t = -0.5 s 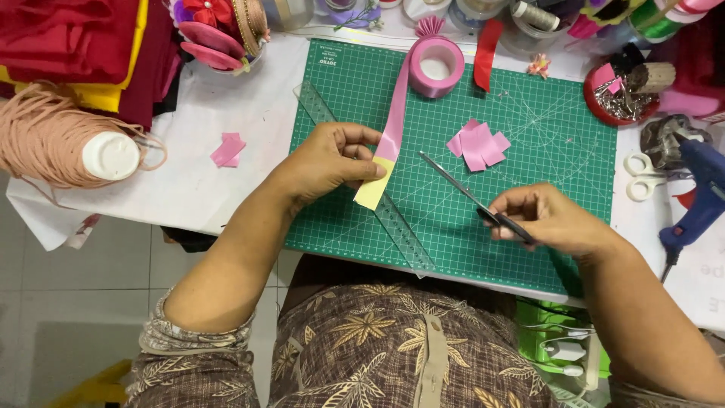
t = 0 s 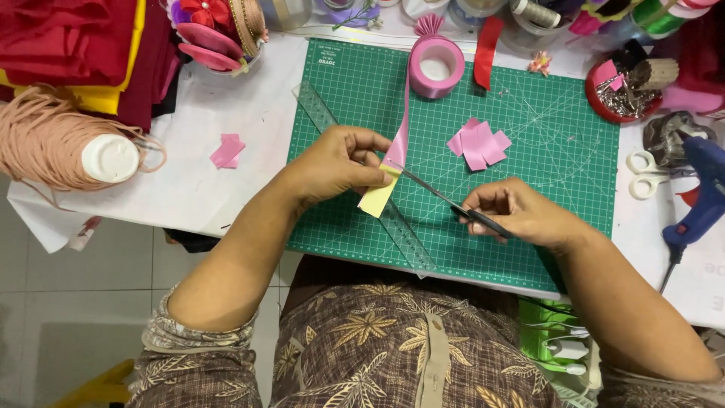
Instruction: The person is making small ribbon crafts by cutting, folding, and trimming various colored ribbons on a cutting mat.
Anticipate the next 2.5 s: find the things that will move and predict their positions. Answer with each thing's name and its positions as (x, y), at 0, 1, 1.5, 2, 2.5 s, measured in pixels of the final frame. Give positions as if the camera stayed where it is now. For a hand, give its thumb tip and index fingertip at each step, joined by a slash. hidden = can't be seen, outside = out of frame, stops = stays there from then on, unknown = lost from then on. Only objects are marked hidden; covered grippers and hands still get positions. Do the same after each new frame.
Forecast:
black-handled scissors: (455, 206) (453, 204) (458, 203) (467, 213) (475, 222)
yellow card template with pink ribbon piece: (378, 193) (378, 195) (378, 195) (372, 179) (459, 180)
pink ribbon strand: (403, 122) (404, 122) (398, 114) (385, 100) (385, 100)
left hand: (388, 182)/(396, 152) (385, 185)/(392, 165) (385, 187)/(392, 163) (383, 166)/(385, 128) (466, 171)/(453, 132)
right hand: (464, 229)/(463, 226) (463, 225)/(470, 222) (463, 220)/(470, 222) (491, 237)/(490, 213) (463, 185)/(470, 175)

